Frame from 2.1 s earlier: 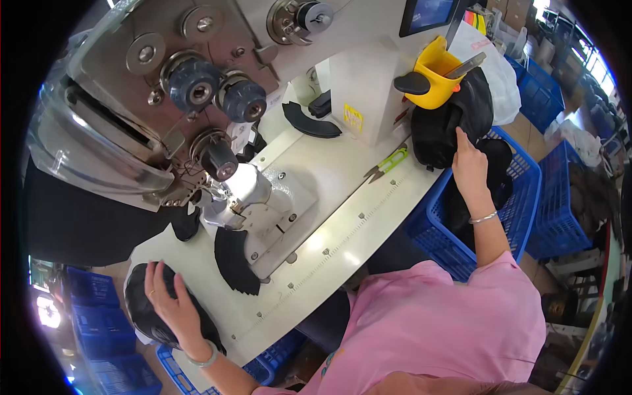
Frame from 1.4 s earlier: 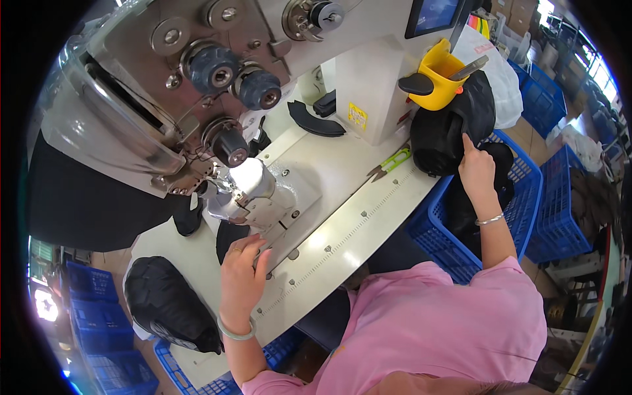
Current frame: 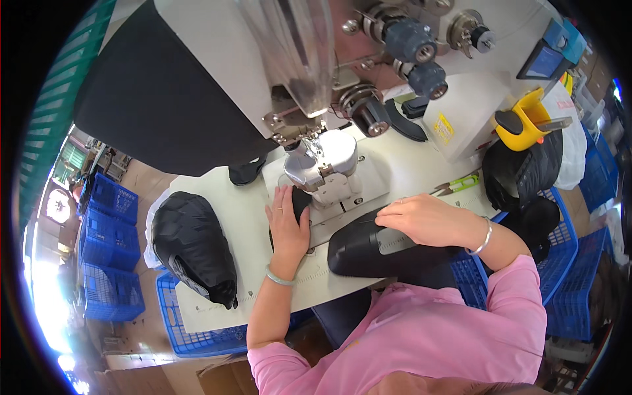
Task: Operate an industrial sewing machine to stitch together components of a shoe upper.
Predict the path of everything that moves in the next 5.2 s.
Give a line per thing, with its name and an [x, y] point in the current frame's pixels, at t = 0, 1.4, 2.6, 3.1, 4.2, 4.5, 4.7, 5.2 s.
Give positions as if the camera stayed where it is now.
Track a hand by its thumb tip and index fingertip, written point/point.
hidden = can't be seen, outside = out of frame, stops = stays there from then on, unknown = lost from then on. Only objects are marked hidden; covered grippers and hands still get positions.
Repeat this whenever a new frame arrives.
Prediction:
black shoe upper: [385, 251] [351, 188] [351, 178] [349, 172] [373, 167] [373, 169] [366, 168] [362, 165]
curved black toe strip: [296, 203] [300, 155] [294, 174] [299, 182] [297, 191] [302, 195] [310, 195] [328, 200]
left hand: [303, 210]/[288, 186] [316, 202]/[320, 175] [315, 202]/[318, 181] [314, 202]/[318, 180] [313, 189]/[313, 171] [314, 188]/[313, 171] [322, 192]/[315, 169] [302, 216]/[320, 182]
right hand: [399, 227]/[387, 224] [381, 186]/[349, 178] [384, 182]/[349, 177] [378, 174]/[345, 172] [346, 202]/[337, 166] [348, 198]/[339, 169] [353, 190]/[341, 162] [357, 182]/[355, 154]

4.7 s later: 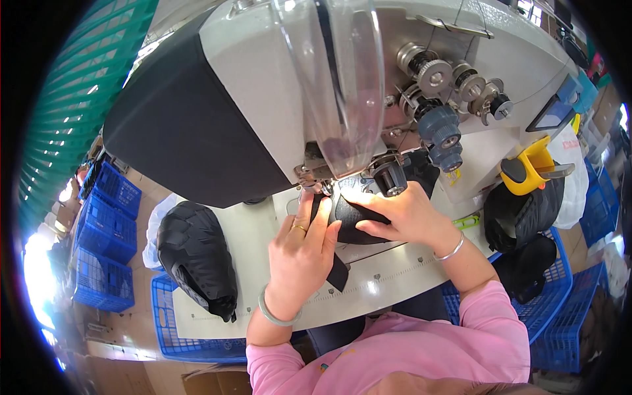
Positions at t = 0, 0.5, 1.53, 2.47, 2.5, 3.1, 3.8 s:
curved black toe strip: [326, 242] [340, 246] [351, 231] [356, 230] [356, 229] [344, 213] [350, 222]
left hand: [329, 224]/[325, 202] [307, 245]/[329, 215] [317, 229]/[328, 209] [318, 229]/[332, 209] [318, 229]/[332, 208] [319, 220]/[322, 204] [317, 225]/[327, 207]
right hand: [359, 225]/[351, 197] [364, 218]/[364, 191] [364, 224]/[350, 211] [363, 229]/[355, 216] [362, 228]/[355, 215] [366, 218]/[351, 210] [360, 222]/[351, 206]

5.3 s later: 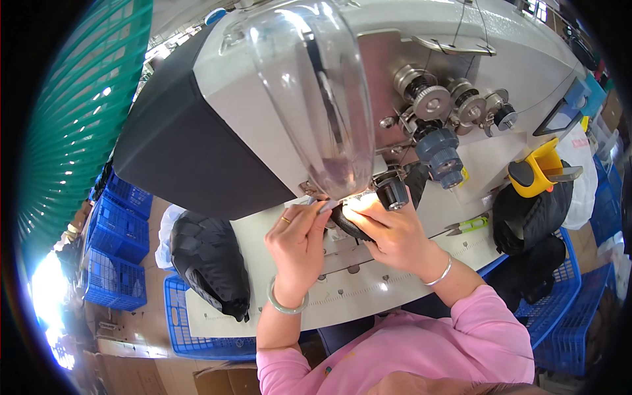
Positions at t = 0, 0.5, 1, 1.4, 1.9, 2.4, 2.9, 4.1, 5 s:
black shoe upper: [380, 207] [384, 216] [383, 214] [386, 213] [383, 216] [381, 224] [381, 221] [381, 218] [384, 210]
curved black toe strip: [346, 219] [359, 228] [358, 229] [358, 227] [352, 224] [359, 231] [359, 227] [354, 232] [351, 224]
left hand: [329, 219]/[327, 208] [331, 236]/[337, 218] [332, 234]/[341, 215] [329, 231]/[338, 216] [332, 218]/[334, 208] [327, 233]/[335, 218] [327, 229]/[335, 218] [325, 234]/[335, 218] [326, 233]/[332, 214]
right hand: [366, 235]/[350, 217] [367, 240]/[354, 225] [366, 240]/[354, 227] [361, 242]/[354, 228] [352, 242]/[349, 227] [366, 247]/[353, 230] [363, 245]/[354, 228] [370, 244]/[358, 230] [368, 242]/[359, 225]

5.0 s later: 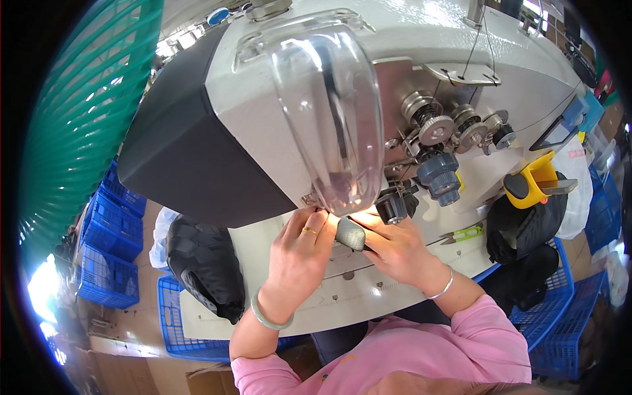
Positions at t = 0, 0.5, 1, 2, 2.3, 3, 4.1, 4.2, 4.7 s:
curved black toe strip: [348, 232] [348, 229] [343, 227] [343, 228] [341, 223] [341, 225] [337, 218] stops
right hand: [363, 250]/[356, 233] [360, 249]/[357, 232] [352, 246]/[344, 228] [367, 243]/[356, 232] [373, 239]/[350, 227] [363, 241]/[351, 224] [354, 250]/[353, 226] [367, 232]/[363, 207] [364, 231]/[357, 205]

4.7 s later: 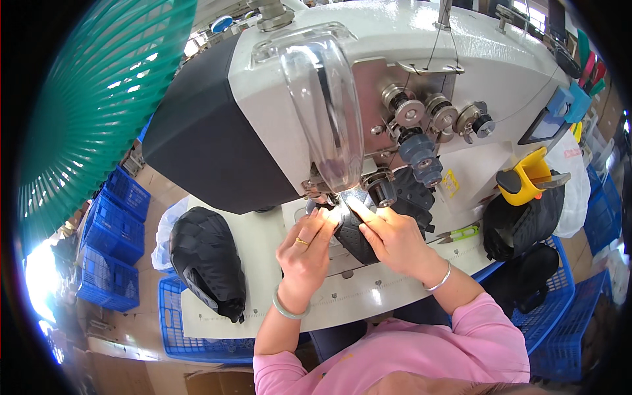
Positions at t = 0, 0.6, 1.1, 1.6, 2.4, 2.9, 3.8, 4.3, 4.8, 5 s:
black shoe upper: [385, 212] [390, 214] [392, 213] [380, 211] [370, 209] [356, 198] [334, 192] [339, 239] [344, 295] [354, 295]
curved black toe strip: [336, 212] [334, 207] [336, 207] [338, 208] [331, 208] [320, 215] [316, 203] [322, 227] [330, 256] [341, 251]
left hand: [326, 230]/[332, 220] [321, 217]/[323, 208] [319, 219]/[325, 211] [321, 220]/[327, 210] [327, 218]/[329, 211] [307, 194]/[311, 191] [302, 189]/[303, 186] [202, 169]/[196, 157] [320, 263]/[317, 270] [336, 254]/[337, 273]
right hand: [361, 229]/[354, 204] [349, 226]/[347, 197] [348, 224]/[346, 194] [354, 209]/[365, 210] [349, 197]/[353, 192] [357, 225]/[354, 203] [366, 205]/[355, 194] [369, 195]/[366, 181] [335, 264]/[325, 258] [349, 259]/[335, 267]

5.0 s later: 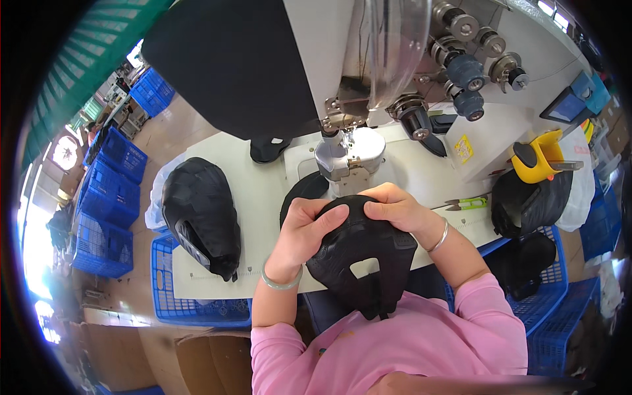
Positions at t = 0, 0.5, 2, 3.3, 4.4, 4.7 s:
black shoe upper: [361, 253] [364, 253] [198, 214] [206, 212] stops
curved black toe strip: [351, 203] [347, 207] [193, 167] [204, 167] stops
black shoe upper: [530, 201] [530, 201] [530, 201] [526, 200] [538, 226] [466, 252]
left hand: [346, 207]/[344, 228] [351, 218]/[349, 226] [157, 204]/[149, 200] [292, 195]/[298, 190] [434, 265]/[454, 240] [360, 217]/[362, 213]
right hand: [360, 212]/[342, 222] [364, 194]/[361, 218] [351, 293]/[326, 279] [515, 222]/[529, 213] [533, 252]/[538, 242] [494, 255]/[492, 228]

